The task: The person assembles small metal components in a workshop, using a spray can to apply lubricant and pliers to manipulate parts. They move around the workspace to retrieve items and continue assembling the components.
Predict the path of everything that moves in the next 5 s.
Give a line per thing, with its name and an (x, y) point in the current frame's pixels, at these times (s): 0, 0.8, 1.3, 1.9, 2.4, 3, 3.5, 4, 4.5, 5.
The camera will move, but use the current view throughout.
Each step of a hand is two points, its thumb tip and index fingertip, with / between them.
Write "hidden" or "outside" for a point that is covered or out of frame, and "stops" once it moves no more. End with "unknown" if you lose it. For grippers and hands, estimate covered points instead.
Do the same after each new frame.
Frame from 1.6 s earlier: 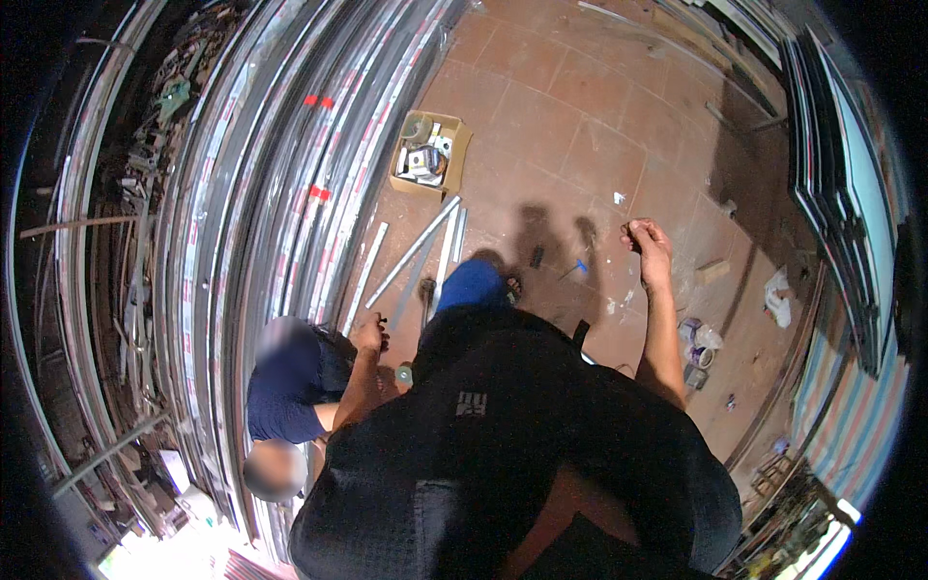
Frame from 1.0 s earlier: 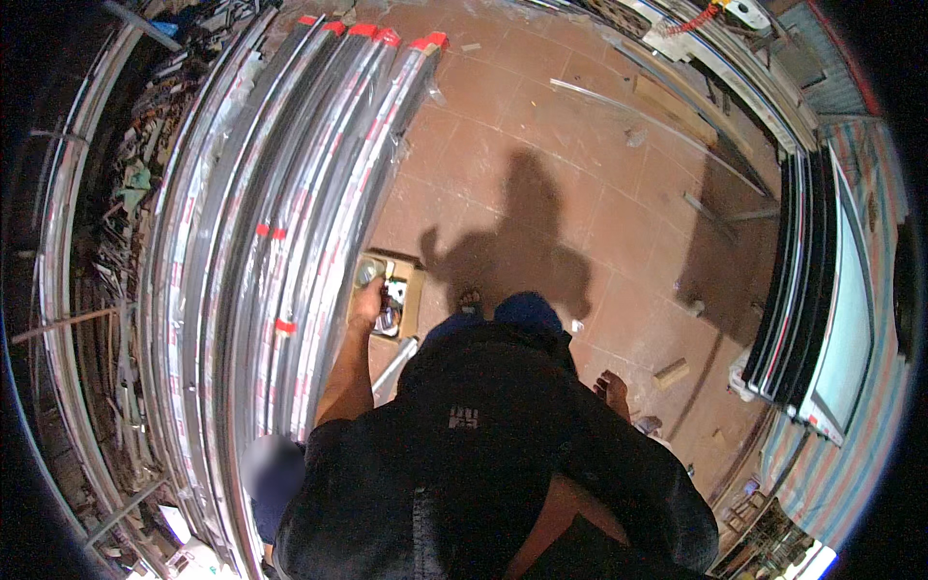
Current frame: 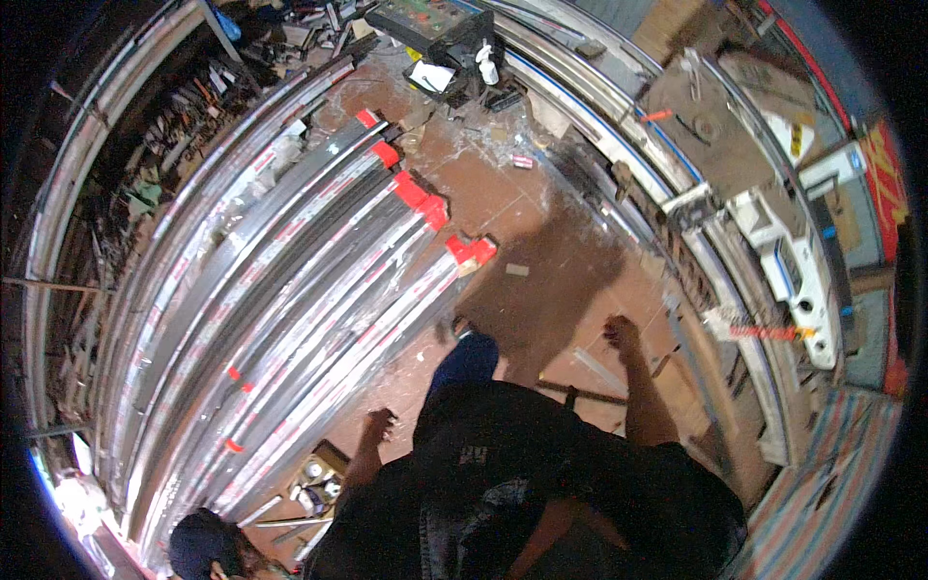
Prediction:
small brass-colored metal bracket: (387, 426) (477, 349) (447, 236) (478, 266) (472, 243) (467, 245) (472, 247) (476, 233) (418, 201) (421, 214)
thin silver socket wrench: hidden hidden hidden hidden hidden hidden hidden (429, 83) (432, 177) (427, 194)
left hand: (388, 408)/(394, 415) (459, 344)/(469, 345) (439, 233)/(446, 239) (467, 263)/(475, 269) (462, 240)/(470, 245) (457, 241)/(465, 247) (462, 244)/(471, 249) (465, 232)/(473, 235) (408, 210)/(414, 201) (414, 222)/(416, 215)
right hand: (615, 313)/(612, 318) (459, 97)/(463, 102) (447, 74)/(449, 76) (447, 74)/(453, 70) (445, 84)/(446, 80) (442, 94)/(442, 85) (436, 93)/(439, 89) (433, 85)/(433, 89) (435, 172)/(439, 178) (429, 189)/(436, 194)

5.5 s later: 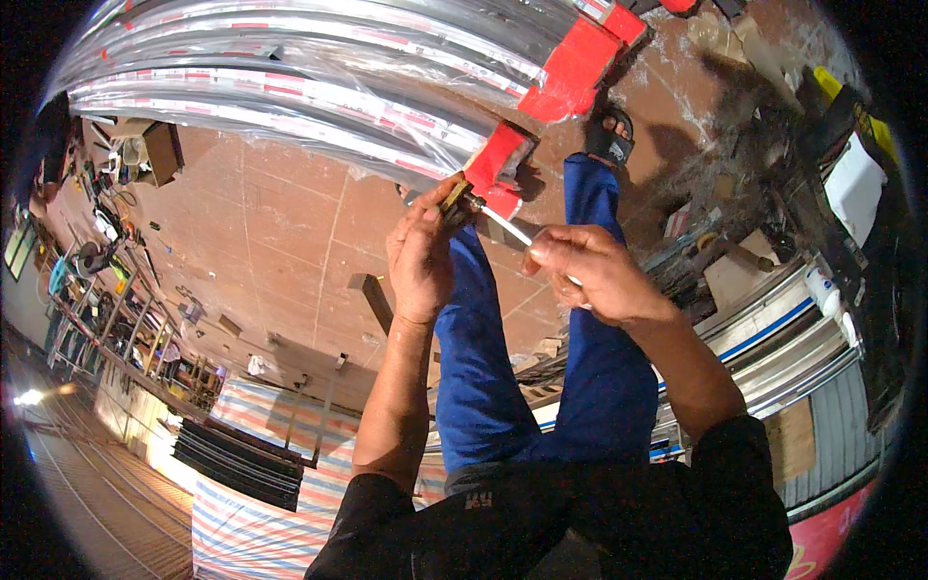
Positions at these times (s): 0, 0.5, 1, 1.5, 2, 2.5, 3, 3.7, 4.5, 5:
small brass-colored metal bracket: (457, 206) (461, 220) (509, 224) (505, 218) (510, 216) (513, 240) hidden hidden (581, 247) (573, 241)
thin silver socket wrench: (528, 242) (586, 207) (581, 191) (574, 208) (589, 215) (566, 253) (602, 273) (614, 252) (623, 279) (612, 275)
white sheet of paper: (856, 187) (856, 187) (856, 187) (856, 187) (856, 187) (856, 187) (856, 187) (856, 187) (855, 204) (842, 148)
left hand: (424, 209)/(452, 180) (433, 206)/(465, 186) (481, 217)/(514, 199) (486, 219)/(506, 200) (510, 231)/(505, 208) (536, 235)/(522, 248) (603, 262)/(593, 256) (611, 239)/(602, 242) (601, 257)/(595, 261) (591, 253)/(584, 255)
right hand: (540, 249)/(531, 272) (569, 225)/(557, 230) (557, 195)/(559, 190) (549, 206)/(547, 199) (562, 217)/(568, 210) (583, 257)/(567, 263) (604, 296)/(583, 296) (623, 269)/(617, 263) (837, 209)/(830, 207) (824, 157)/(814, 162)

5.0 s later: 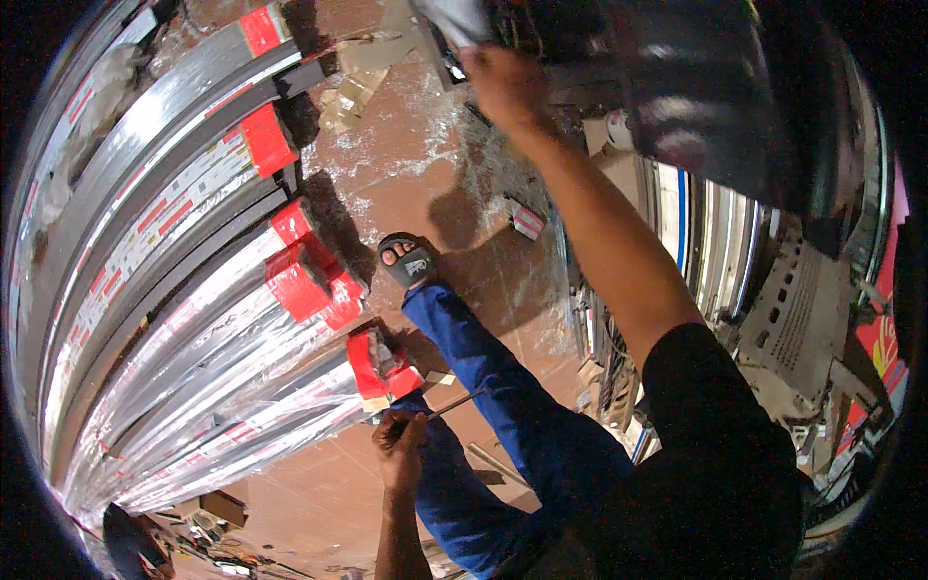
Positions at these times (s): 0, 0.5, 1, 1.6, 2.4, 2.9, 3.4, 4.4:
small brass-colored metal bracket: (397, 428) (398, 434) (394, 438) (390, 441) (392, 491) outside outside outside
thin silver socket wrench: (452, 405) (451, 421) (444, 427) (438, 429) (402, 448) outside outside outside
white sheet of paper: (455, 19) (440, 21) (450, 26) (460, 30) (522, 12) (522, 12) hidden hidden
left hand: (419, 416)/(415, 424) (421, 427)/(416, 435) (417, 434)/(414, 439) (414, 434)/(411, 439) (364, 478)/(382, 479) outside outside outside
right hand: (469, 50)/(482, 61) (432, 57)/(440, 64) (430, 63)/(440, 65) (431, 55)/(438, 61) (463, 244)/(458, 247) outside outside outside

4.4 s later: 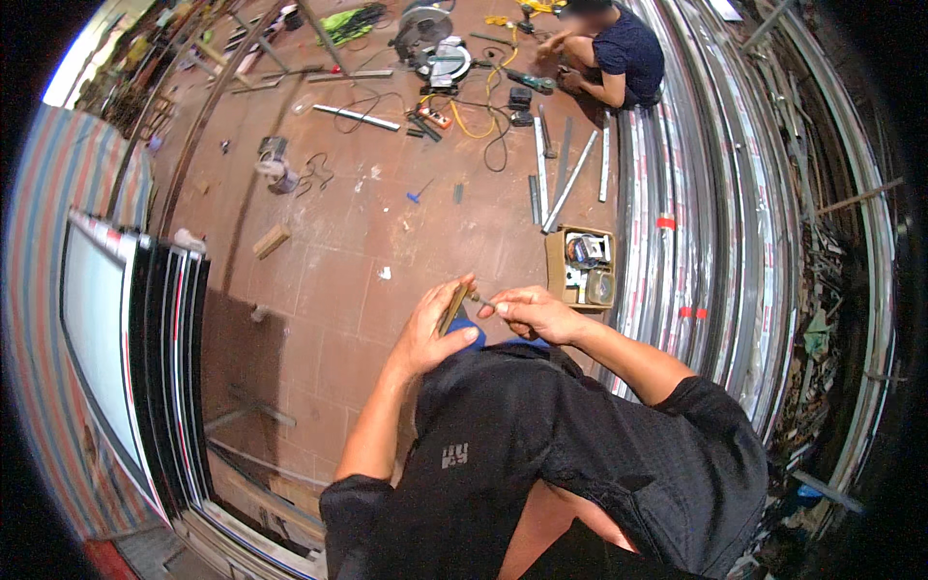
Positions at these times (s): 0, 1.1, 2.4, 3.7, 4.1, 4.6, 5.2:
small brass-colored metal bracket: (455, 306) (476, 7) outside outside outside outside outside
thin silver socket wrench: (489, 304) (494, 10) outside outside outside outside outside
left hand: (476, 337)/(472, 281) (490, 8)/(488, 12) outside outside outside outside outside
right hand: (499, 312)/(485, 321) (498, 10)/(498, 17) outside outside outside outside outside

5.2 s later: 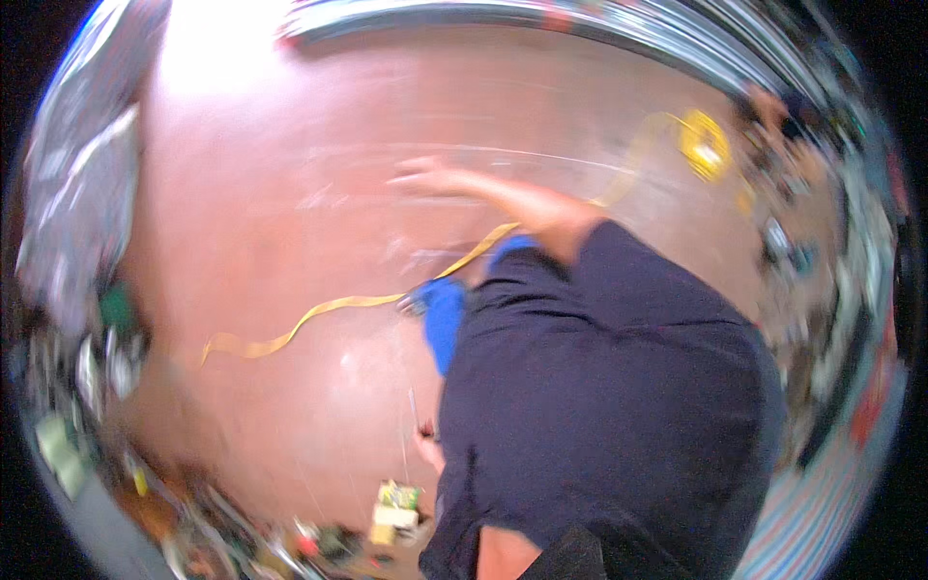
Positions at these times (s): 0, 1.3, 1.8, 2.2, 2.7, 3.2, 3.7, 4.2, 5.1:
small brass-colored metal bracket: (426, 432) (256, 470) (205, 484) (200, 487) (172, 482) (152, 477) (121, 464) (109, 447) (88, 430)
thin silver socket wrench: (413, 407) (241, 458) (197, 476) (194, 479) (158, 481) (148, 469) (117, 456) (105, 443) (87, 422)
left hand: (411, 432)/(419, 429) (251, 470)/(252, 467) (201, 486)/(204, 483) (198, 488)/(199, 485) (161, 486)/(162, 485) (150, 476)/(152, 475) (119, 461)/(120, 462) (108, 445)/(109, 445) (87, 428)/(88, 429)
right hand: (404, 191)/(399, 185) (168, 355)/(171, 354) (137, 394)/(139, 391) (121, 433)/(123, 429) (133, 415)/(134, 414) (101, 433)/(103, 430) (112, 410)/(113, 412) (72, 396)/(74, 396) (70, 367)/(68, 363)

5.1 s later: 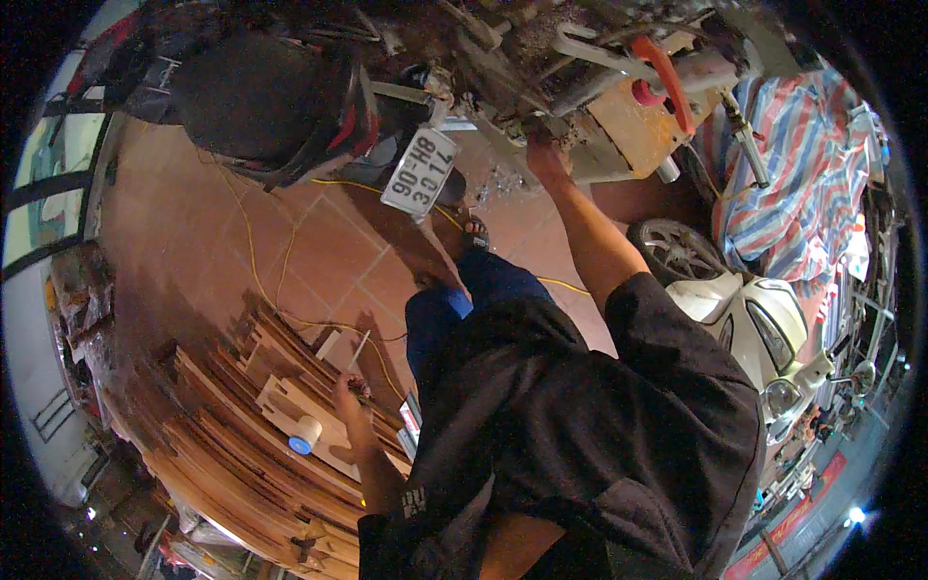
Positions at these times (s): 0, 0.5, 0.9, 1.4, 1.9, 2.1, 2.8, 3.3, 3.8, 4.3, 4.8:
small brass-colored metal bracket: (358, 389) (334, 385) (320, 340) (324, 336) (341, 295) (363, 272) (375, 265) (333, 264) (560, 323) (689, 439) (718, 477)
thin silver socket wrench: (358, 351) (339, 350) (326, 316) (344, 306) (362, 262) (397, 236) (415, 227) (376, 247) (554, 352) (675, 448) (695, 485)
small yellow-handled tool: hidden hidden (575, 192) (647, 149) (649, 140) (649, 137) (549, 171) hidden hidden hidden hidden
left hand: (343, 374)/(350, 379) (323, 362)/(325, 370) (312, 323)/(317, 325) (318, 318)/(323, 321) (332, 274)/(340, 277) (351, 249)/(364, 249) (374, 240)/(379, 239) (343, 248)/(345, 253) (562, 353)/(558, 333) (678, 457)/(683, 444) (712, 481)/(714, 484)
right hand: (530, 141)/(536, 125) (529, 139)/(543, 132) (583, 193)/(583, 186) (643, 169)/(648, 169) (647, 154)/(654, 156) (647, 150)/(653, 151) (561, 194)/(553, 192) (524, 160)/(512, 160) (568, 357)/(544, 351) (673, 454)/(669, 444) (697, 484)/(696, 479)

